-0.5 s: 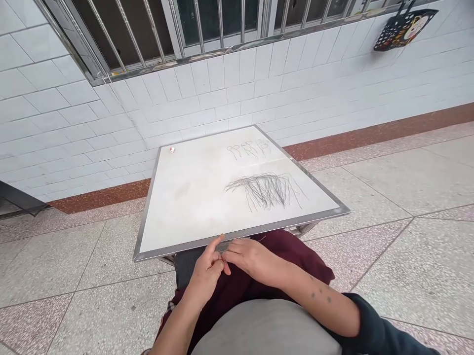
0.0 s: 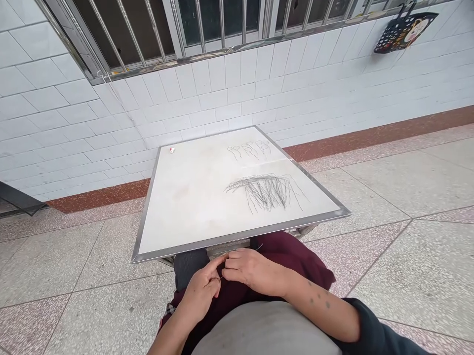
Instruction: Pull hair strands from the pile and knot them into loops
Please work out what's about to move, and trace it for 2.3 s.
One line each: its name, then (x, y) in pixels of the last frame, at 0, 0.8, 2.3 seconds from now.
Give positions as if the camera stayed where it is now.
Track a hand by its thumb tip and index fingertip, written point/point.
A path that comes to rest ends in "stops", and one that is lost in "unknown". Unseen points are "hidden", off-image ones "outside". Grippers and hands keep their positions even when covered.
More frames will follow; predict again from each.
thin black hair strand: (223, 264) (208, 237) (211, 255)
left hand: (215, 284)/(226, 256) (180, 263)/(178, 242) (165, 258)/(169, 249)
right hand: (229, 276)/(232, 283) (243, 240)/(239, 243) (248, 253)/(243, 259)

